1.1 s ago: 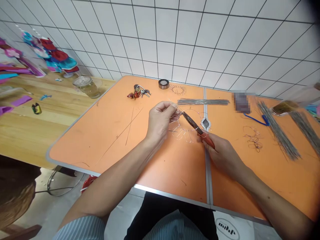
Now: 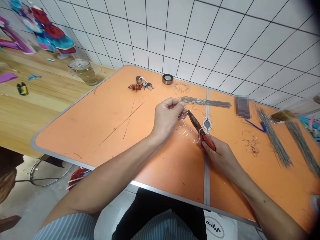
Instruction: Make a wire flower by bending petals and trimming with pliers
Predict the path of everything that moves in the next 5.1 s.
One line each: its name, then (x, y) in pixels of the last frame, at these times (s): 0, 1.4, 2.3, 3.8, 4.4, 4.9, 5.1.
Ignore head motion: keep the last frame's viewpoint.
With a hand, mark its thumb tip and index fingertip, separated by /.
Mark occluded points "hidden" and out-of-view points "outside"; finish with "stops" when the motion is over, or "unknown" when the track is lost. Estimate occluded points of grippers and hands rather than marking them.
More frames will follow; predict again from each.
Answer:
wire flower with looped petals: (189, 128) (191, 129) (191, 129) (192, 130) (193, 131) stops

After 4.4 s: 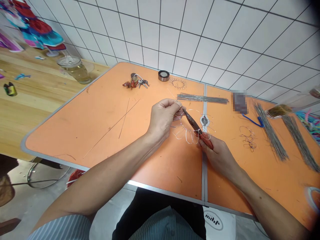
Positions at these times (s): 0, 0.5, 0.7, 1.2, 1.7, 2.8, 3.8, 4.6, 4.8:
wire flower with looped petals: (190, 128) (191, 128) (191, 128) (185, 124) (190, 123) (191, 125) (192, 127) (194, 129) (194, 129)
red-handled long-nose pliers: (198, 130) (199, 130) (199, 130) (200, 130) (202, 129) (203, 125) stops
left hand: (182, 104)/(180, 107) (184, 104)/(181, 108) (184, 104)/(182, 108) (183, 97)/(181, 103) (187, 96)/(180, 103) (190, 99)/(180, 104) (190, 100)/(179, 105) stops
right hand: (200, 141)/(202, 148) (199, 138)/(199, 145) (200, 139)/(201, 146) (203, 136)/(198, 139) (206, 135)/(202, 129) (211, 132)/(213, 121) stops

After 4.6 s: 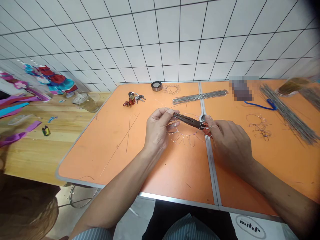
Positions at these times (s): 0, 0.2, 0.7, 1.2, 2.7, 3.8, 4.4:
red-handled long-nose pliers: (199, 125) (199, 125) (198, 126) (199, 126) (200, 129) stops
right hand: (213, 130)/(207, 117) (212, 130)/(207, 118) (211, 130)/(207, 119) (212, 130)/(206, 118) (207, 134)/(202, 130) (203, 136)/(209, 144) (200, 136)/(203, 144)

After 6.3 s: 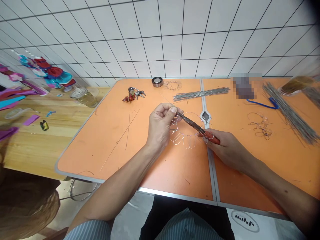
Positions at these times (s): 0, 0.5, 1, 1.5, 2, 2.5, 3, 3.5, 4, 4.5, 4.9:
wire flower with looped petals: (189, 132) (189, 134) (183, 122) (193, 150) (199, 151) (199, 149) (199, 150) (201, 151) (201, 152) (199, 150) (200, 148)
red-handled long-nose pliers: (201, 130) (201, 131) (222, 123) (236, 129) (264, 142) stops
left hand: (180, 105)/(174, 111) (180, 106)/(175, 111) (175, 99)/(170, 106) (207, 129)/(199, 132) (211, 136)/(203, 135) (209, 128)/(203, 133) (208, 131)/(201, 134) (209, 133)/(200, 135) (211, 135)/(201, 136) (207, 129)/(202, 133) (205, 132)/(203, 134)
right hand: (202, 138)/(203, 143) (201, 136)/(204, 144) (223, 131)/(222, 130) (205, 121)/(201, 119) (207, 117)/(209, 121) (210, 118)/(215, 120) (207, 124)/(212, 122) (206, 126)/(211, 125) (204, 129)/(210, 128) (204, 128)/(208, 123) (204, 125)/(207, 122)

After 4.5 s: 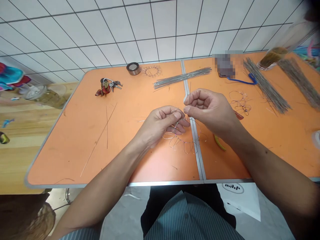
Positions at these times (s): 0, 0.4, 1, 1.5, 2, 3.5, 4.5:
wire flower with looped petals: (181, 135) (182, 133) (182, 134) (179, 127) (178, 129) (175, 123) (172, 120)
left hand: (185, 112)/(183, 117) (184, 115)/(184, 118) (184, 116)/(182, 117) (184, 118)/(182, 113) (181, 116)/(180, 113) (176, 109)/(171, 112) (174, 106)/(172, 108)
right hand: (184, 111)/(187, 105) (184, 108)/(186, 104) (181, 108)/(185, 105) (184, 106)/(187, 104) (183, 106)/(186, 103) (182, 108)/(183, 107) (185, 106)/(182, 111)

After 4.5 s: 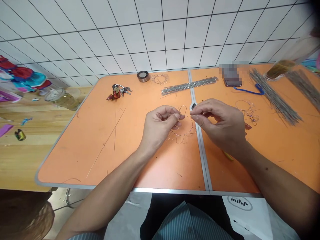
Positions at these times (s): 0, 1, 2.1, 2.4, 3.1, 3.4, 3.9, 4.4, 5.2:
wire flower with looped petals: (180, 127) (183, 135) (181, 124) (183, 122) (185, 119) (186, 119) (186, 117) (182, 123) (180, 128)
left hand: (182, 113)/(180, 116) (188, 118)/(185, 117) (184, 121)/(181, 115) (185, 123)/(182, 115) (183, 122)/(184, 120) (181, 121)/(184, 118) (182, 120)/(185, 116) (182, 113)/(180, 112) (181, 116)/(180, 114)
right hand: (193, 115)/(190, 119) (193, 115)/(195, 116) (195, 117)/(198, 120) (197, 116)/(199, 120) (197, 115)/(194, 122) (199, 114)/(193, 122) (198, 112)/(193, 121) (196, 108)/(194, 117) (194, 108)/(193, 116)

